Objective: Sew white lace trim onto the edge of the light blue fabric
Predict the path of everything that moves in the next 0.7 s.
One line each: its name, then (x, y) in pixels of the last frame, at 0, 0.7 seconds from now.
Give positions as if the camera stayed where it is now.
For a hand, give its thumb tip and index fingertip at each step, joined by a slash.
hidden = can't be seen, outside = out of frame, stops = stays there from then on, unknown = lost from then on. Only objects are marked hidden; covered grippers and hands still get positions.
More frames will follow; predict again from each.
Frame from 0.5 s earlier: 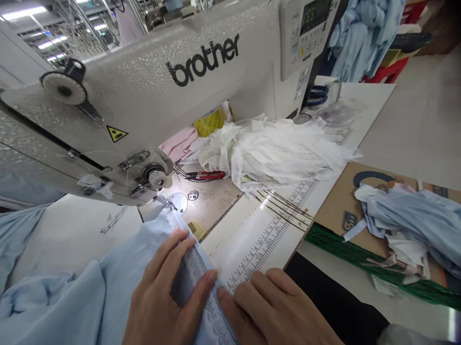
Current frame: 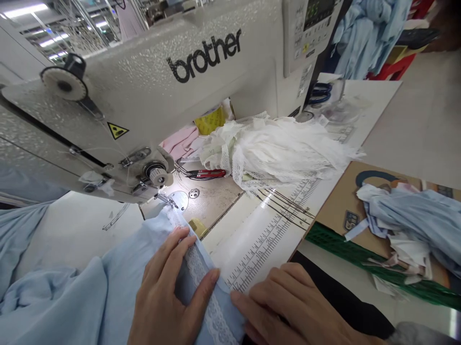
right hand: (251, 305)/(238, 302) (235, 319)/(235, 313)

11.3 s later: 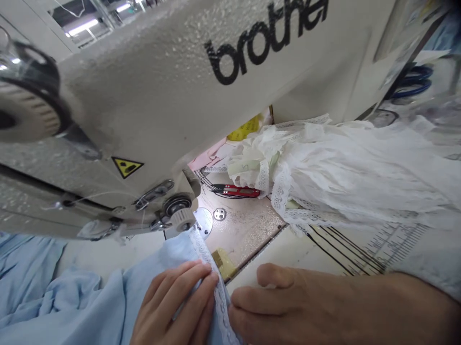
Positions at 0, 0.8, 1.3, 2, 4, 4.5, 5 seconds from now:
light blue fabric garment: (133, 297) (120, 335) (123, 326) (131, 311) (129, 287) (121, 296) (121, 292)
white lace trim strip: (218, 289) (220, 300) (221, 300) (220, 297) (209, 275) (210, 277) (204, 279)
left hand: (201, 293)/(217, 280) (216, 316)/(214, 280) (216, 310)/(214, 277) (213, 310)/(211, 275) (193, 263)/(197, 241) (197, 269)/(198, 245) (187, 266)/(192, 241)
right hand: outside/(256, 344) outside outside outside unknown

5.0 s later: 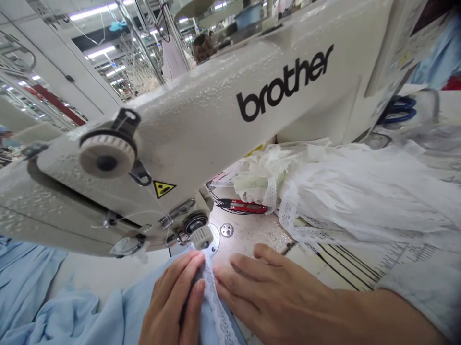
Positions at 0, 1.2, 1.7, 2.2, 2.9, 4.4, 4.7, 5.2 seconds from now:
light blue fabric garment: (131, 314) (128, 307) (132, 304) (129, 306) (130, 305) (131, 303) (133, 302) (123, 314)
white lace trim strip: (215, 302) (212, 293) (212, 293) (212, 293) (214, 294) (215, 296) (217, 298) (220, 305)
left hand: (195, 286)/(200, 258) (195, 270)/(200, 258) (195, 272)/(199, 259) (197, 272)/(202, 255) (198, 268)/(198, 259) (197, 280)/(200, 258) (199, 280)/(206, 260) (200, 282)/(210, 274)
right hand: (243, 307)/(223, 291) (235, 290)/(220, 281) (234, 293)/(220, 284) (236, 291)/(222, 284) (237, 293)/(220, 278) outside/(231, 282) outside/(224, 278) outside/(236, 298)

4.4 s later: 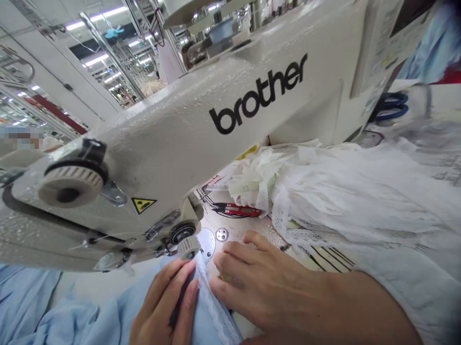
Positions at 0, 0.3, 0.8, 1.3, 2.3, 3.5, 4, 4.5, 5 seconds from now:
light blue fabric garment: (126, 311) (128, 310) (118, 323) (126, 314) (121, 313) (126, 310) stops
white lace trim strip: (210, 302) (212, 304) (215, 311) (216, 307) (210, 296) (211, 299) stops
left hand: (193, 285)/(196, 263) (195, 285)/(201, 265) (195, 288)/(205, 279) (196, 284)/(204, 277) (193, 274)/(200, 261) (196, 281)/(199, 259) (191, 281)/(197, 262) (190, 280)/(199, 257) (191, 279)/(199, 264)
right hand: outside/(225, 288) outside/(219, 283) outside/(230, 303) outside/(217, 284) (221, 341)/(212, 269) (218, 325)/(224, 285) (220, 335)/(224, 284) (220, 333)/(220, 280) (219, 331)/(221, 280)

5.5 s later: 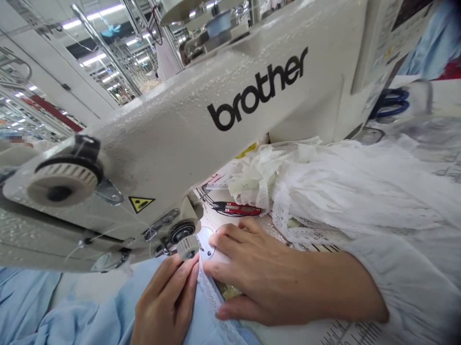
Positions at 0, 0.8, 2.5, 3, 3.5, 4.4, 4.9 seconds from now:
light blue fabric garment: (126, 309) (128, 312) (131, 305) (134, 299) (133, 302) (125, 311) (129, 306)
white lace trim strip: (210, 295) (216, 308) (210, 301) (207, 297) (207, 299) stops
left hand: (194, 274)/(199, 258) (197, 294)/(205, 269) (192, 290)/(202, 270) unknown
right hand: (219, 323)/(220, 277) (228, 335)/(227, 291) (228, 339)/(229, 294) outside/(228, 296) (229, 344)/(226, 296) outside/(223, 297) outside/(224, 302)

